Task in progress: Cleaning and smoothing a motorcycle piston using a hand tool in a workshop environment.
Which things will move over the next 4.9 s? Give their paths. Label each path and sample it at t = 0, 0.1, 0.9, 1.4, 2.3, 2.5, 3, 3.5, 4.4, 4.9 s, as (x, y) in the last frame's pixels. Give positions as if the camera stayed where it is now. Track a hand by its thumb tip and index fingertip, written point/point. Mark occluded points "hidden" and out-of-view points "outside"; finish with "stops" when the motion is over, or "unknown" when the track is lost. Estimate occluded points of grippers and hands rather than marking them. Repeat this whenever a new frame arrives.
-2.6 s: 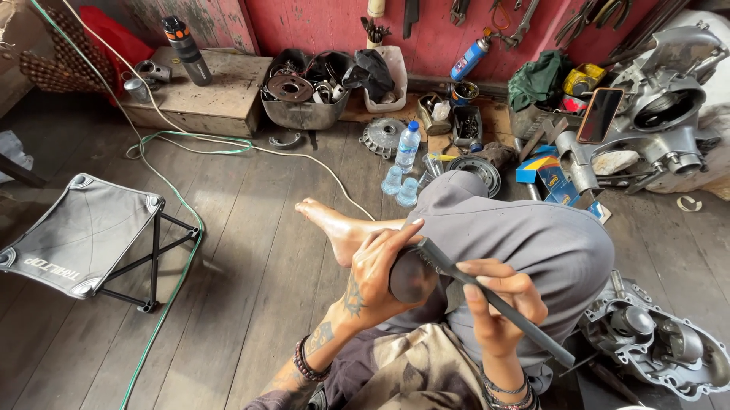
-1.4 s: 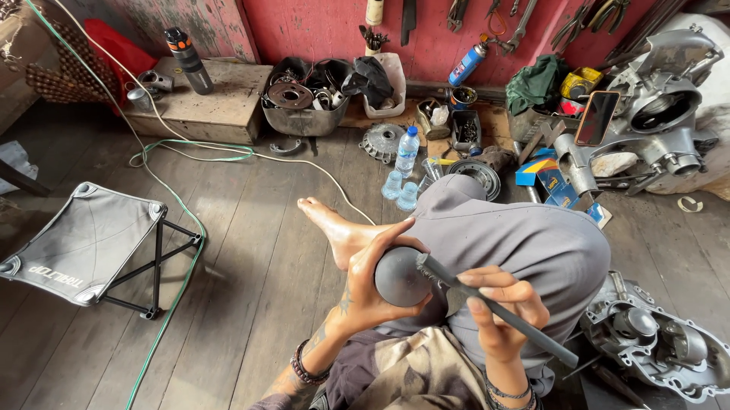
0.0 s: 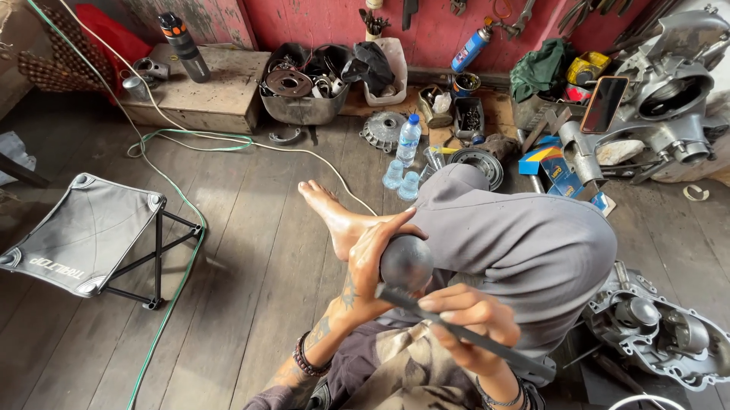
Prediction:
gray metal piston: (406, 264) (406, 264) (401, 281) (373, 214) (395, 236) (394, 239) (398, 248) (404, 259) (401, 258) (389, 265)
dark-handled wire brush: (462, 333) (467, 323) (529, 269) (458, 303) (434, 270) (420, 281) (427, 289) (455, 280) (437, 295) (416, 303)
left hand: (426, 279)/(411, 210) (422, 271)/(407, 210) (407, 285)/(408, 239) (337, 211)/(375, 207) (394, 259)/(390, 203) (401, 265)/(391, 203) (380, 247)/(396, 207) (392, 269)/(399, 218) (408, 284)/(408, 210) (378, 273)/(401, 220)
right hand: (430, 325)/(450, 322) (437, 314)/(453, 311) (526, 262)/(520, 245) (470, 319)/(434, 299) (438, 278)/(430, 286) (423, 289)/(414, 305) (427, 293)/(408, 296) (457, 285)/(454, 310) (437, 297)/(434, 318) (419, 308)/(408, 314)

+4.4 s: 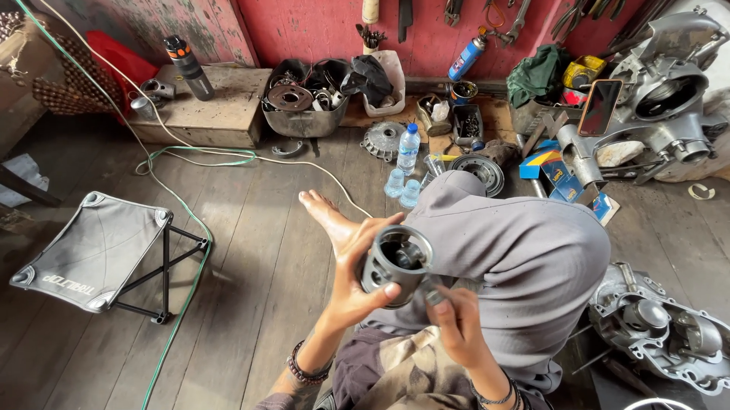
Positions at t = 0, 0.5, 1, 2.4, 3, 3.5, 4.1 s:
dark-handled wire brush: (435, 300) (415, 309) (407, 309) (425, 296) (420, 297) (422, 303) (438, 292)
left hand: (403, 290)/(402, 217) (373, 280)/(396, 227) (373, 266)/(390, 221) (395, 283)/(386, 221) (406, 300)/(392, 230) (410, 303)/(394, 236) (401, 307)/(395, 229)
right hand: (434, 302)/(433, 324) (417, 313)/(408, 320) (411, 310)/(421, 329) (430, 298)/(429, 326) (427, 300)/(431, 331) (427, 307)/(433, 339) (444, 296)/(443, 326)

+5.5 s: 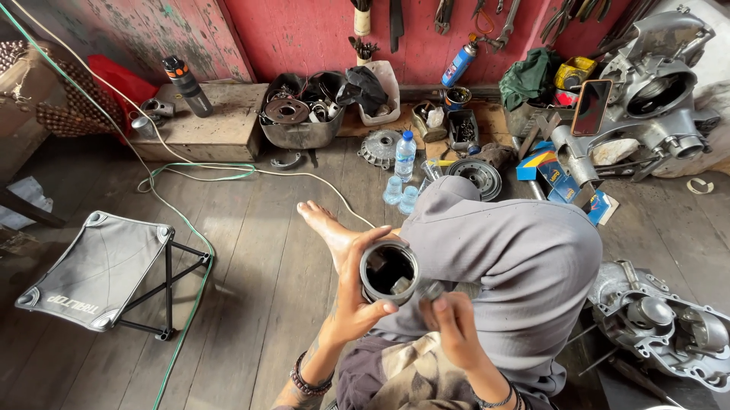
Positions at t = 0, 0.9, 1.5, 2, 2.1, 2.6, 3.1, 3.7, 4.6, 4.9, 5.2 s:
gray metal piston: (389, 273) (386, 274) (379, 275) (378, 272) (377, 271) (377, 276) (376, 277) (371, 270) (383, 267) (375, 265) (370, 269)
dark-handled wire brush: (433, 295) (423, 303) (417, 296) (412, 303) (409, 304) (419, 288) (416, 299) (407, 299) (422, 293) (412, 305) (403, 311)
left hand: (402, 306)/(384, 231) (396, 310)/(393, 232) (398, 310)/(388, 241) (393, 297)/(384, 238) (393, 299)/(382, 236) (389, 300)/(384, 241) (386, 302)/(383, 243) (393, 299)/(374, 234) (388, 280)/(373, 214) (401, 294)/(369, 218) (391, 299)/(377, 234)
right hand: (437, 298)/(433, 329) (429, 307)/(435, 339) (424, 302)/(431, 332) (417, 308)/(425, 337) (414, 308)/(424, 337) (425, 296)/(428, 329) (420, 304)/(428, 334) (417, 302)/(423, 330) (427, 301)/(433, 333) (417, 307)/(432, 337) (409, 313)/(418, 343)

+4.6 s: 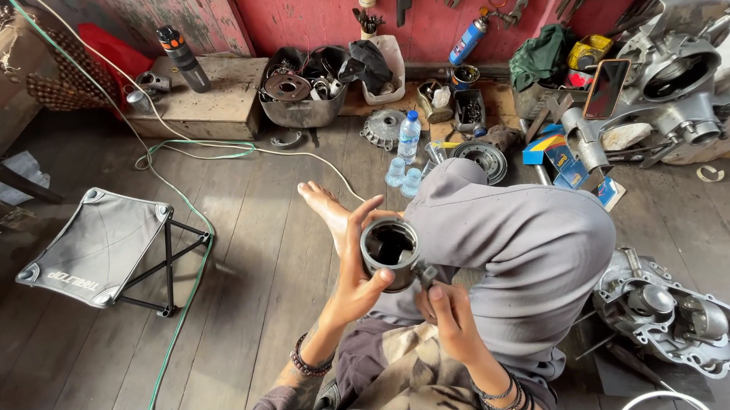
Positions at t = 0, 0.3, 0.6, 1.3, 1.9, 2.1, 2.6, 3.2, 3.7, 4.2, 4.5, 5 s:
gray metal piston: (389, 253) (381, 251) (376, 255) (387, 259) (379, 265) stops
dark-handled wire brush: (428, 280) (416, 291) (408, 298) (428, 282) (421, 286) (416, 293) (420, 282) (413, 288) (415, 285) (408, 292) (406, 298) (422, 281)
left hand: (395, 267)/(380, 198) (407, 282)/(375, 202) (397, 286)/(384, 219) (396, 294)/(378, 207) (397, 305)/(387, 229) (394, 298)/(384, 229) (399, 299)/(382, 225) (397, 294)/(378, 222) (396, 295)/(378, 223) (404, 293)/(378, 218) (404, 295)/(378, 217) (406, 303)/(380, 221)
right hand: (432, 288)/(437, 320) (422, 294)/(437, 324) (413, 300)/(422, 330) (436, 289)/(444, 321) (430, 293)/(437, 323) (425, 297)/(430, 328) (429, 288)/(434, 321) (421, 293)/(434, 323) (423, 291)/(431, 323) (415, 297)/(428, 326) (412, 302)/(420, 334) (430, 288)/(428, 318)

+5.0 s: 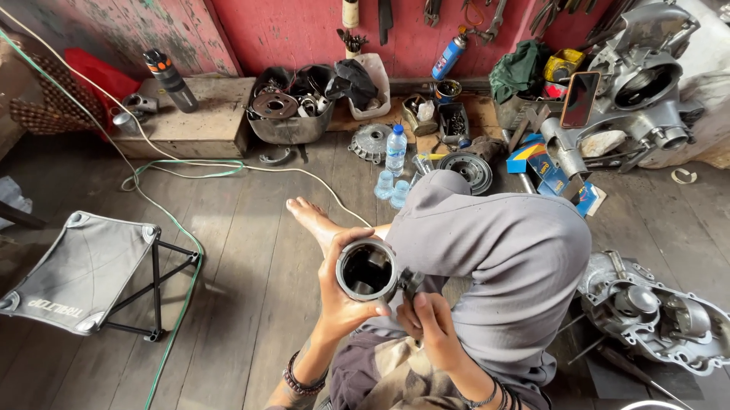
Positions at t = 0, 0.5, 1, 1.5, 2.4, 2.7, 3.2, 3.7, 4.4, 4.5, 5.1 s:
gray metal piston: (367, 271) (372, 265) (383, 273) (384, 277) (369, 267) (348, 249) (356, 242) (349, 240) (356, 247) stops
dark-handled wire brush: (412, 290) (405, 304) (422, 292) (418, 311) (422, 295) (393, 255) (405, 219) (401, 213) (402, 216) (400, 231) (405, 224)
left hand: (395, 312)/(368, 232) (392, 297)/(362, 226) (406, 307)/(371, 231) (407, 312)/(386, 238) (380, 285)/(365, 217) (324, 247)/(339, 200) (324, 236)/(336, 203) (336, 241)/(336, 207) (325, 240)/(340, 207) (327, 240)/(340, 206) (342, 240)/(344, 206)
right hand: (419, 297)/(419, 327) (413, 308)/(413, 337) (436, 283)/(431, 317) (429, 298)/(424, 331) (414, 298)/(419, 301) (386, 263)/(397, 245) (393, 244)/(410, 223) (392, 230)/(405, 210) (393, 235)/(404, 213) (391, 257)/(400, 233) (394, 254)/(404, 227)

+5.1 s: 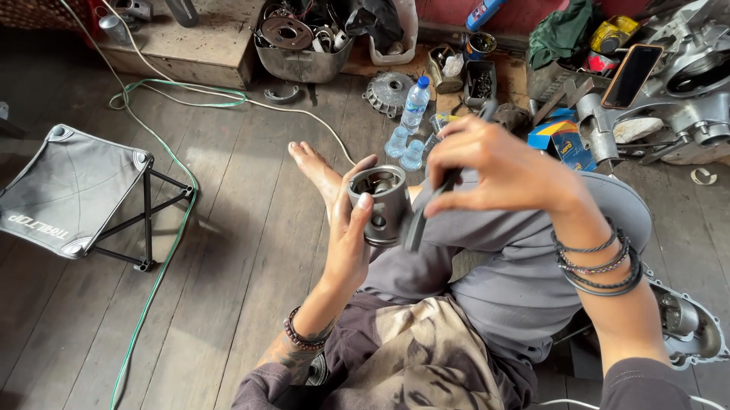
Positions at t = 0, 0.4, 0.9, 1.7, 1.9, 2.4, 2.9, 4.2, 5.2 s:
gray metal piston: (382, 205) (385, 205) (381, 205) (385, 207) (386, 207) (393, 215) (388, 212) stops
dark-handled wire brush: (443, 187) (441, 194) (449, 169) (453, 194) (454, 170) (453, 201) (453, 179) stops
left hand: (366, 196)/(368, 158) (379, 202)/(374, 160) (370, 200)/(367, 160) (373, 195)/(378, 160) (380, 200)/(377, 161) (405, 224)/(386, 167) (388, 209)/(380, 165) (371, 200)/(380, 164) (371, 200)/(380, 165)
right hand: (426, 218)/(441, 190) (421, 226)/(438, 200) (426, 195)/(449, 172) (434, 223)/(450, 198) (434, 196)/(455, 177) (434, 230)/(453, 205) (434, 212)/(453, 192) (434, 203)/(452, 183) (434, 206)/(451, 186)

